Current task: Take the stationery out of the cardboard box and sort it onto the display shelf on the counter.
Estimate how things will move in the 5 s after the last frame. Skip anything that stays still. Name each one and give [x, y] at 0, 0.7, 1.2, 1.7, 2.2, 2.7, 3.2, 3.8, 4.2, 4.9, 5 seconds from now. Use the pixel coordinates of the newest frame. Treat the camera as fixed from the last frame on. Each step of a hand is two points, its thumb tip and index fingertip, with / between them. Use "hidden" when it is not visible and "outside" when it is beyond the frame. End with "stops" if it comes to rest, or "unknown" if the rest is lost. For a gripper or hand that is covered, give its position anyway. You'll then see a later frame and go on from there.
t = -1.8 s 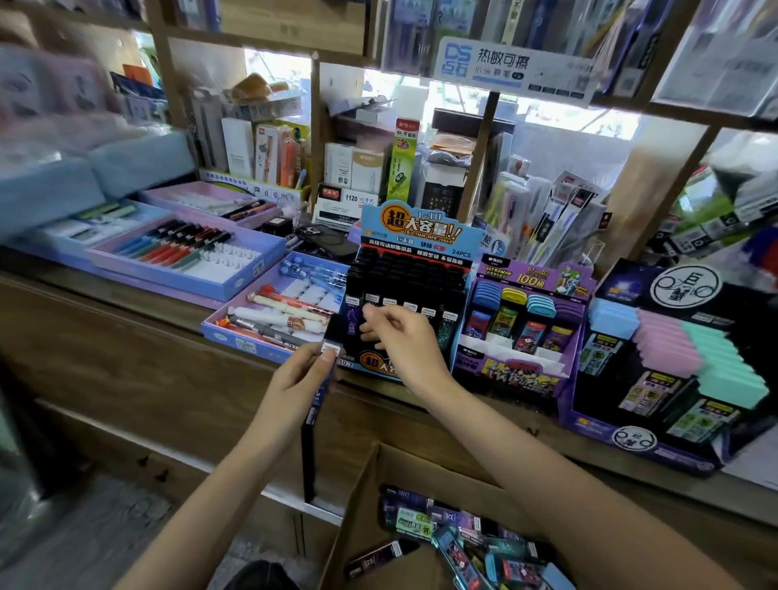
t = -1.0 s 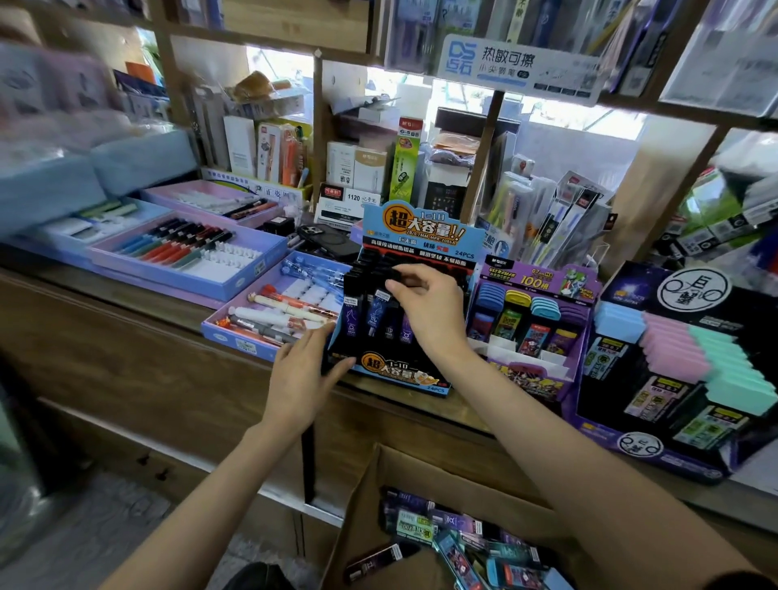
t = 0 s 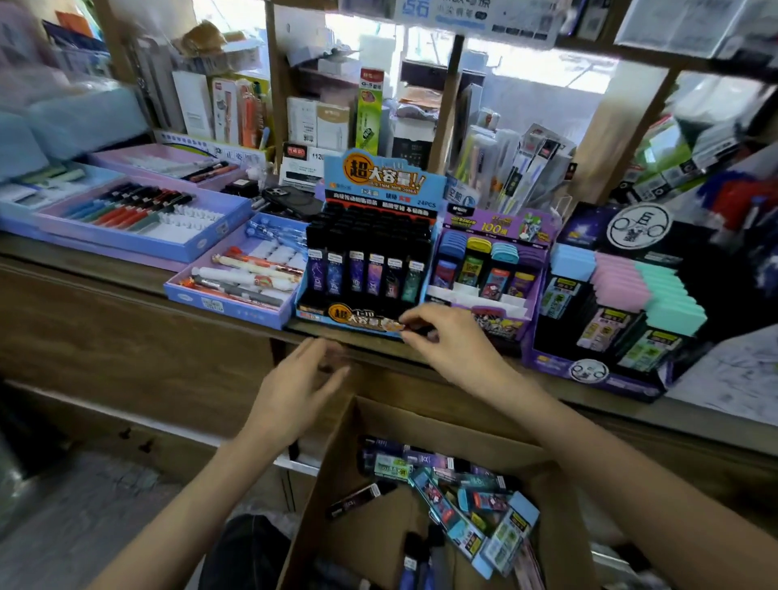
wide light blue lead case: [511, 532] [512, 543] [499, 537] [508, 565] [476, 587] [511, 520] [541, 457] [578, 403] [622, 271] [571, 289] [566, 294]
wide pink lead case: [528, 566] hidden hidden outside outside [491, 544] [548, 502] [612, 442] [582, 391] [555, 384] [556, 384]
teal cartoon lead case with red label: [435, 499] [435, 499] [442, 544] [406, 510] [407, 526] [434, 497] [470, 442] hidden hidden hidden hidden
left hand: [347, 368]/[344, 354] [438, 508]/[439, 472] [443, 552]/[450, 521] [436, 535]/[417, 511] [420, 509]/[423, 512] [469, 528]/[451, 498] [522, 487]/[500, 447] [542, 411]/[528, 382] [495, 350]/[498, 342] [482, 354]/[476, 332] [483, 354]/[477, 333]
right hand: [400, 331]/[397, 318] [504, 522]/[516, 500] [476, 559]/[487, 511] [481, 576]/[494, 549] outside/[458, 574] [474, 522]/[476, 501] [538, 439]/[521, 428] [605, 368]/[598, 367] [653, 241]/[663, 237] [588, 265]/[590, 254] [581, 272]/[583, 262]

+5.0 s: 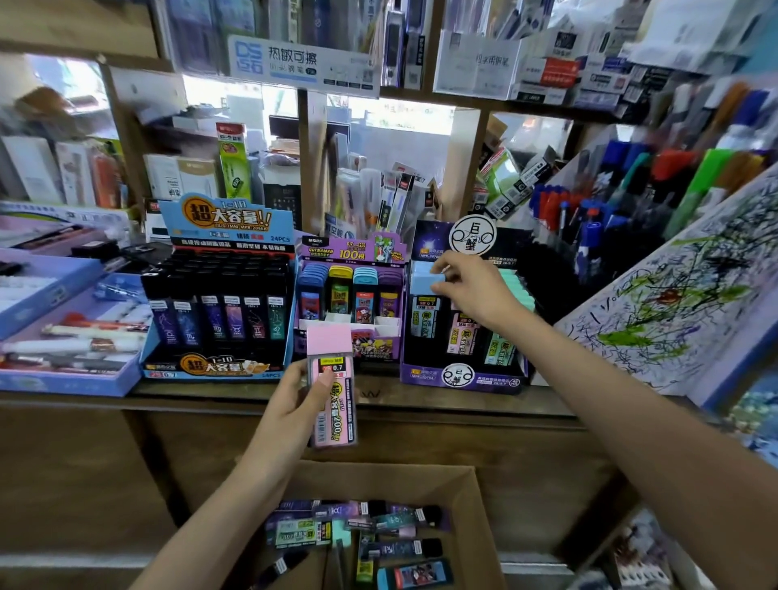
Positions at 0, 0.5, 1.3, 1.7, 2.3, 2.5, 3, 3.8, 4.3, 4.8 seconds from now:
wide pink lead case: [331, 384] [339, 382] [475, 312] [458, 324] [455, 322] [468, 319] [460, 316] [466, 338] [476, 328] [476, 328]
teal cartoon lead case with red label: hidden hidden [358, 386] [359, 389] [367, 388] [366, 387] [378, 373] [392, 340] [397, 350] [369, 295]
left hand: [330, 376]/[333, 357] [340, 374]/[343, 357] [365, 369]/[378, 365] [366, 372]/[377, 367] [372, 371]/[385, 364] [373, 368]/[385, 361] [382, 354]/[394, 353] [398, 314]/[408, 316] [404, 328]/[415, 323] [281, 360]/[264, 334]
right hand: [432, 283]/[432, 273] [391, 294]/[391, 289] [495, 283]/[495, 279] [472, 299]/[469, 290] [473, 296]/[470, 283] [478, 288]/[474, 274] [469, 285]/[463, 270] [482, 310]/[481, 295] [411, 308]/[413, 302] [374, 265]/[374, 260]

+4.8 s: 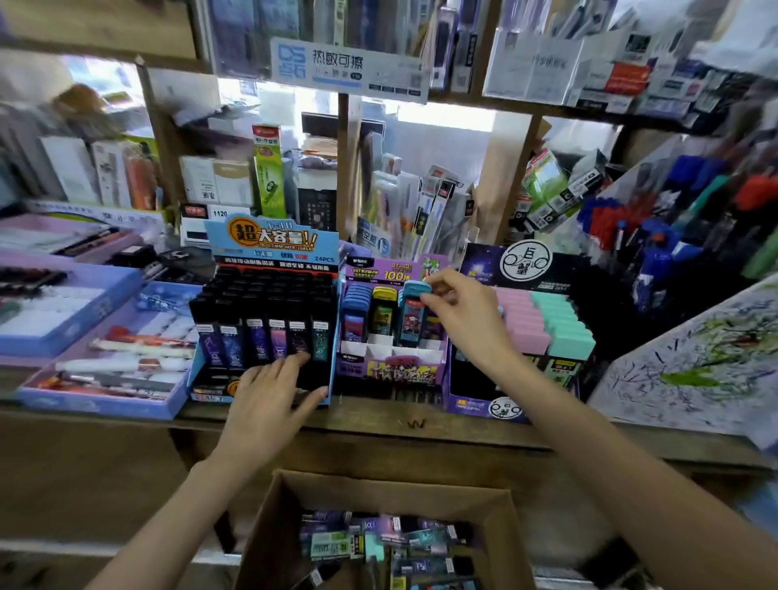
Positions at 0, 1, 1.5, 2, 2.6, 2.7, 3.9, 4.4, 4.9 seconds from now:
wide mint green lead case: [342, 545] [342, 545] [342, 545] [350, 576] outside outside [386, 546] [382, 530] [377, 502]
slim green galaxy lead case with black cap: [472, 565] [472, 565] [472, 565] [472, 565] [433, 589] outside [433, 558] [402, 585] [404, 540]
slim indigo galaxy lead case with black cap: [435, 566] [435, 566] [435, 566] hidden hidden hidden [403, 552] [400, 528] [397, 503]
slim violet-blue lead case with black cap: hidden hidden hidden [331, 549] [331, 549] [331, 549] [331, 559] [333, 567] [336, 576]
left hand: [327, 386]/[307, 356] [364, 536]/[364, 499] [352, 545]/[337, 502] outside/[327, 551] outside/[334, 583] outside/[335, 580] [391, 574]/[389, 555] [383, 552]/[378, 538] [387, 541]/[377, 508]
right hand: [423, 291]/[423, 285] [415, 485]/[411, 462] [436, 552]/[431, 511] outside/[423, 556] outside/[439, 587] outside/[440, 587] [414, 575]/[416, 559] [400, 582]/[393, 553] [410, 517]/[403, 499]

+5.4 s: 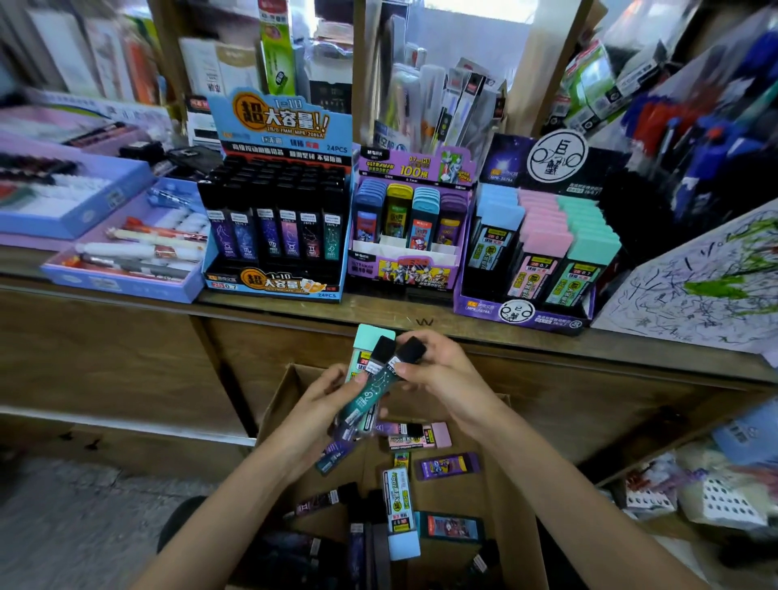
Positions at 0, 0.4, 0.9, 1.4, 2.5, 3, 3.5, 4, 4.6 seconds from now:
wide mint green lead case: [366, 365] [333, 324] [203, 292] [179, 299] [206, 312] [217, 315] [325, 290] [544, 269] [592, 274]
slim green galaxy lead case with black cap: [379, 384] [374, 337] [285, 207] [267, 235] stops
slim indigo galaxy lead case with black cap: [367, 380] [337, 348] [213, 311] [189, 316] [291, 199] [285, 239] stops
left hand: [368, 377]/[374, 370] [336, 341]/[345, 329] [210, 303]/[220, 294] [184, 307]/[193, 300] [198, 306]/[215, 305] [209, 309]/[223, 305] [320, 285]/[329, 285] [476, 295]/[465, 265] [468, 312]/[470, 290]
right hand: [395, 368]/[393, 343] [388, 320]/[395, 297] [284, 180]/[301, 164] [264, 217]/[272, 212] [309, 168]/[314, 172] [290, 210]/[294, 209] [348, 254]/[347, 243] [565, 242]/[575, 231] [620, 256]/[627, 240]

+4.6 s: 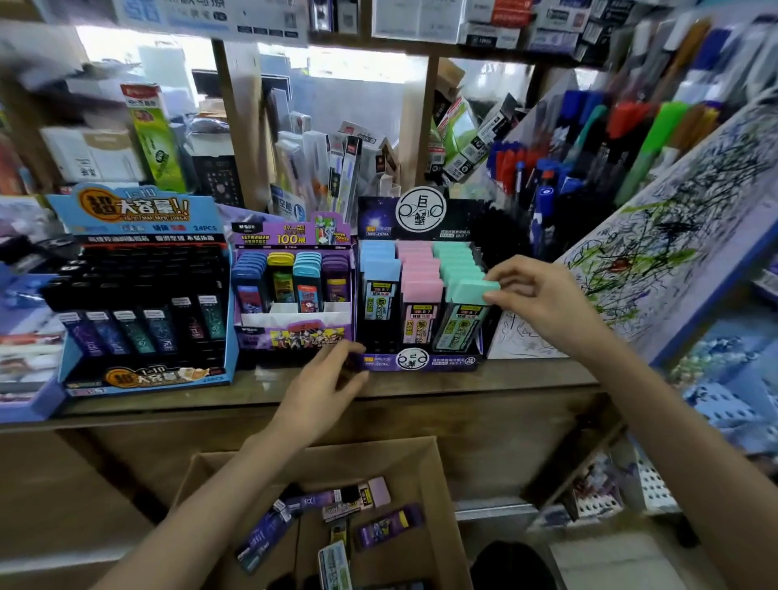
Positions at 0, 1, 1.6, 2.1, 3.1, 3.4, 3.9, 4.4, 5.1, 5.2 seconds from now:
slim blue galaxy lead case with black cap: hidden hidden hidden hidden [331, 558] [334, 526] [335, 430] [264, 319] [188, 319] [186, 324]
olive lead case with yellow cap: hidden hidden hidden hidden [323, 545] [307, 541] [268, 461] [171, 418] [91, 433] [95, 432]
slim green galaxy lead case with black cap: hidden hidden hidden hidden hidden [303, 478] [257, 398] [154, 354] [70, 371] [80, 370]
teal cartoon and slim blue lead case bunch: hidden hidden hidden hidden [303, 575] [282, 551] [240, 469] [140, 431] [60, 452] [65, 452]
left hand: [365, 369]/[365, 346] [340, 534]/[339, 514] outside outside [319, 524]/[328, 520] [305, 506]/[310, 503] [261, 425]/[267, 420] [162, 383]/[170, 380] [81, 399]/[91, 393] [85, 400]/[95, 393]
right hand: [483, 296]/[483, 283] [412, 500]/[403, 484] outside outside [323, 556]/[318, 532] [327, 516]/[328, 504] [339, 450]/[328, 410] [271, 305]/[274, 303] [178, 313]/[190, 307] [179, 313]/[198, 315]

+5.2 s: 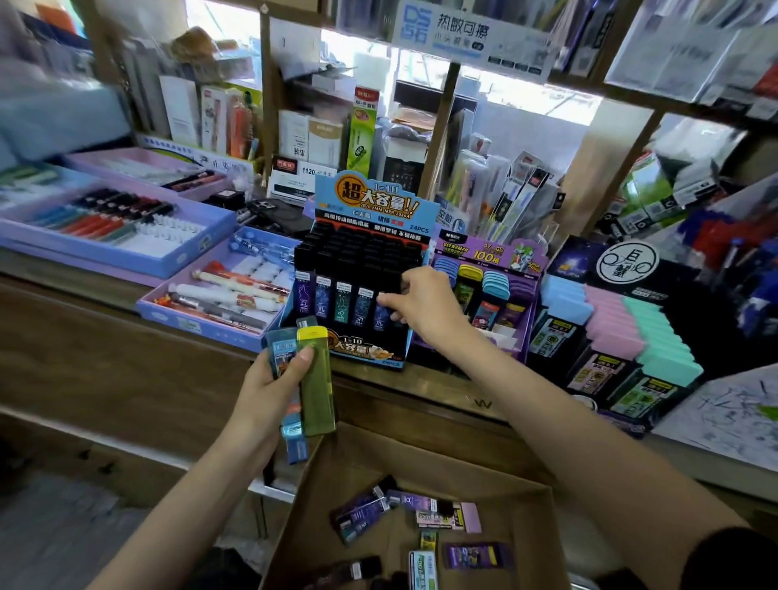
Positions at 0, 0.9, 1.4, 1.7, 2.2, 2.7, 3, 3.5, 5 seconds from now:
olive lead case with yellow cap: [316, 380] [410, 368] [513, 330] [502, 276] [476, 280] [471, 291] [486, 289] stops
slim green galaxy lead case with black cap: [312, 324] [386, 339] [414, 354] [409, 350] [404, 351] [410, 353] [427, 348] [446, 354] [402, 314]
teal cartoon and slim blue lead case bunch: [287, 387] [364, 375] [382, 362] [378, 358] [374, 361] [378, 362] [394, 359] [376, 364] [358, 357]
left hand: [309, 349]/[314, 346] [387, 333]/[395, 341] [407, 324]/[406, 329] [402, 321]/[404, 324] [397, 323]/[396, 324] [401, 323]/[398, 322] [419, 320]/[418, 320] [410, 329]/[404, 332] [360, 340]/[363, 328]
right hand: [380, 296]/[396, 303] [407, 349]/[405, 353] [511, 299]/[506, 306] [499, 259]/[512, 241] [473, 266]/[481, 251] [474, 271]/[473, 267] [435, 339]/[431, 332] [465, 363]/[462, 363] [412, 288]/[415, 265]

